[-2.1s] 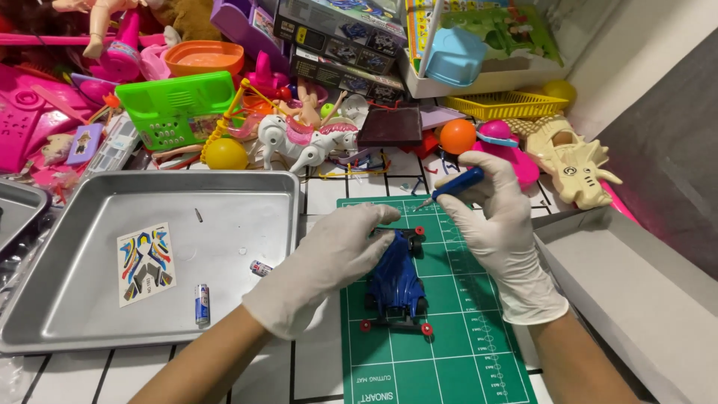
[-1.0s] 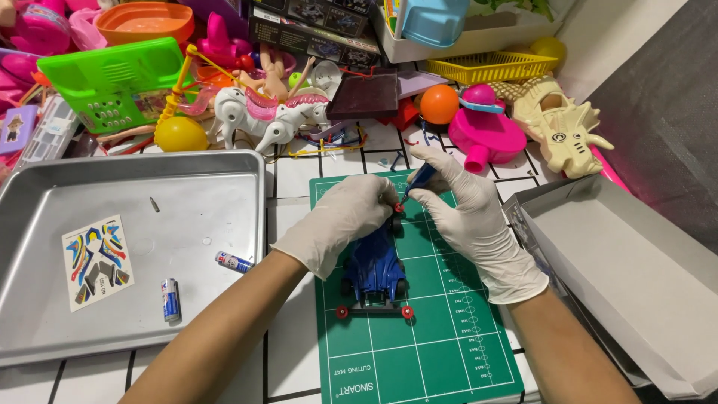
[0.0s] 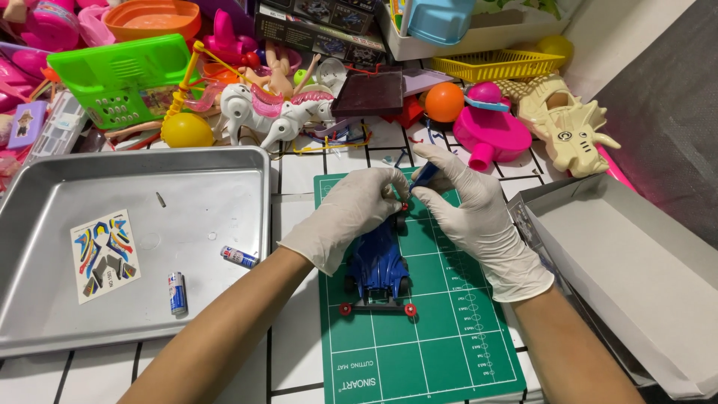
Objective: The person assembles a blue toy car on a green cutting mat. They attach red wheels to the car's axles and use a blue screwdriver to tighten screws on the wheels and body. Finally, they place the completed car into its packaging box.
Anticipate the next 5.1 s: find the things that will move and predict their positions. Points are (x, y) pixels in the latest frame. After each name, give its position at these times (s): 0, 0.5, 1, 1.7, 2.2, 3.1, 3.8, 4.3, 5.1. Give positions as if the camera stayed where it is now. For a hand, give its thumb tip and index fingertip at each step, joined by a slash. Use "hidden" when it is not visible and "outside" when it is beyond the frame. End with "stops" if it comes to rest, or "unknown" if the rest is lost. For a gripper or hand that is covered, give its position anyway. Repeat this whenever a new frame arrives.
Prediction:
blue-handled screwdriver: (423, 178) (422, 182) (417, 184) (415, 190) (414, 192) (415, 192) (415, 193) (420, 192) (415, 196)
right hand: (413, 184)/(412, 143) (425, 174)/(419, 139) (421, 176)/(414, 153) (417, 178)/(408, 167) (412, 184)/(407, 168) (408, 192)/(403, 172) (404, 192)/(398, 166) (405, 194)/(402, 160) (404, 200)/(394, 167)

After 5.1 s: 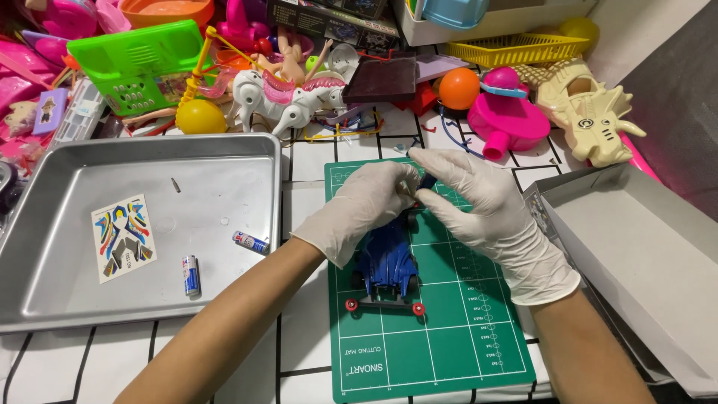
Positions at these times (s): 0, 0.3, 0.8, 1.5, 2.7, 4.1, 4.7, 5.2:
blue-handled screwdriver: (426, 183) (429, 182) (430, 181) (430, 181) (431, 188) (454, 170) (467, 166) (451, 173)
left hand: (408, 201)/(416, 196) (409, 200)/(416, 196) (410, 200)/(417, 198) (408, 203)/(416, 199) (408, 203)/(414, 200) (113, 187)/(120, 176) (251, 256)/(251, 244) (261, 240)/(258, 236)
right hand: (415, 186)/(406, 153) (415, 181)/(407, 148) (414, 181)/(409, 146) (416, 183)/(414, 144) (417, 191)/(410, 150) (446, 167)/(450, 124) (459, 157)/(464, 124) (448, 168)/(454, 127)

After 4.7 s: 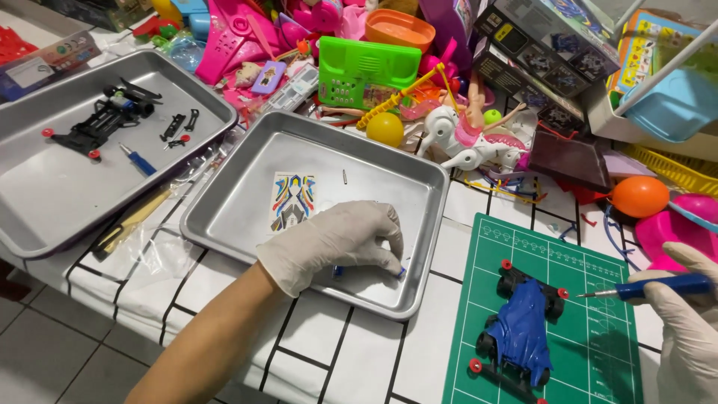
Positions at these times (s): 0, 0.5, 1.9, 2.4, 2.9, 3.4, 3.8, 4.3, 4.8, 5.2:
blue-handled screwdriver: (653, 288) (639, 290) (658, 338) (658, 339) (652, 343) (649, 342) (644, 339) (650, 340) (659, 337) (632, 279)
tiny metal screw: hidden hidden (575, 322) (577, 323) (577, 313) (582, 310) (587, 312) (588, 313) (557, 307) hidden
left hand: (395, 273)/(395, 261) (399, 260)/(397, 255) (570, 329)/(578, 298) (570, 330)/(579, 299) (573, 320)/(577, 289) (577, 310)/(578, 291) (585, 303)/(590, 288) (586, 309)/(594, 292) (574, 296)/(579, 275) (511, 259)/(520, 222)
right hand: (649, 277)/(666, 246) (640, 285)/(662, 247) (662, 350)/(687, 319) (667, 353)/(690, 325) (649, 353)/(681, 331) (640, 357)/(682, 331) (627, 349)/(687, 323) (641, 350)/(695, 322) (652, 347)/(711, 318) (632, 281)/(674, 261)

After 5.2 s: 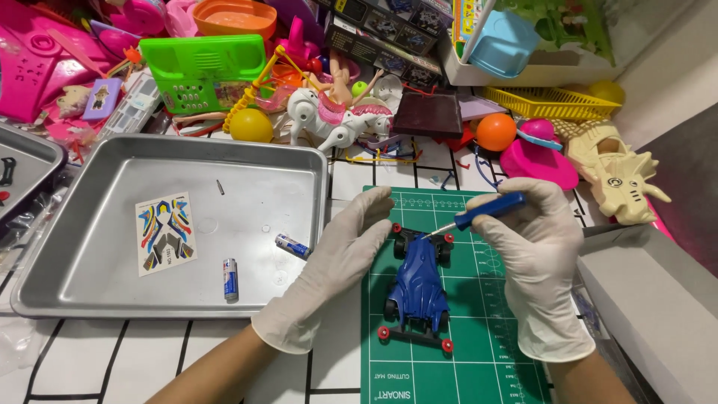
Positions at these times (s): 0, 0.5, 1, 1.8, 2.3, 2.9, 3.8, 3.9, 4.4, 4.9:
blue-handled screwdriver: (478, 213) (416, 200) (408, 205) (405, 207) (401, 207) (401, 209) (402, 210) (402, 210) (405, 213) (401, 220)
left hand: (385, 225)/(389, 187) (383, 207)/(381, 205) (380, 207)/(381, 205) (384, 210)/(387, 204) (386, 211)/(389, 202) (387, 217)/(398, 215) (387, 210)/(405, 225) stops
right hand: (478, 215)/(504, 188) (407, 204)/(416, 171) (400, 207)/(402, 177) (398, 211)/(395, 181) (405, 207)/(396, 181) (408, 204)/(403, 187) (407, 206)/(402, 188) (406, 206)/(401, 188) (405, 213)/(405, 196) (406, 218)/(398, 200)

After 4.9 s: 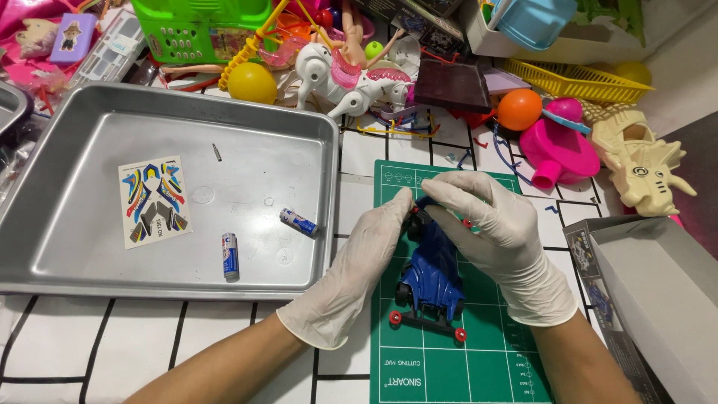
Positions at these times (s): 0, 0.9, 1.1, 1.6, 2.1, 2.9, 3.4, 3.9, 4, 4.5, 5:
left hand: (409, 192)/(426, 211) (408, 196)/(422, 208) (409, 199)/(423, 210) (413, 204)/(428, 209) (409, 207)/(424, 212) (409, 195)/(422, 214) (408, 188)/(432, 208) (408, 189)/(427, 205) (408, 190)/(419, 199) stops
right hand: (431, 200)/(427, 179) (436, 202)/(436, 174) (438, 197)/(430, 176) (432, 196)/(429, 166) (437, 194)/(435, 172) (431, 197)/(430, 163) (438, 196)/(435, 171) (430, 198)/(426, 171) (437, 200)/(432, 176) (428, 201)/(429, 161) (428, 200)/(435, 169)

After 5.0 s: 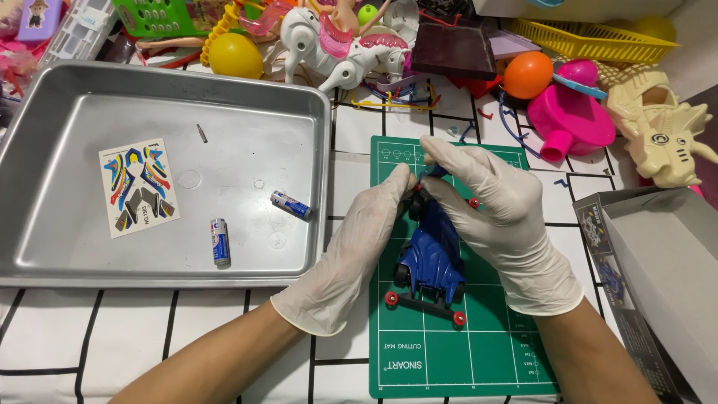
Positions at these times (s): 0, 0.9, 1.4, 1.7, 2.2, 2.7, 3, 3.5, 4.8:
blue-handled screwdriver: (432, 173) (432, 175) (432, 176) (435, 176) (436, 175) (445, 172) (498, 149) (505, 199) (553, 190)
blue toy car with red rollers: (432, 251) (432, 251) (432, 251) (433, 251) (434, 251) (435, 253) (439, 252) (445, 252) (447, 249)
left hand: (404, 166)/(421, 178) (404, 166)/(419, 177) (405, 166)/(420, 176) (405, 167)/(422, 178) (406, 168)/(429, 182) (406, 167)/(428, 182) (404, 168)/(417, 177) (426, 184)/(408, 162) (468, 273)/(433, 206)
right hand: (426, 178)/(433, 144) (429, 180)/(430, 145) (428, 183)/(430, 147) (427, 181)/(431, 141) (434, 185)/(433, 143) (430, 183)/(443, 140) (484, 154)/(506, 104) (495, 198)/(493, 167) (559, 191)/(547, 163)

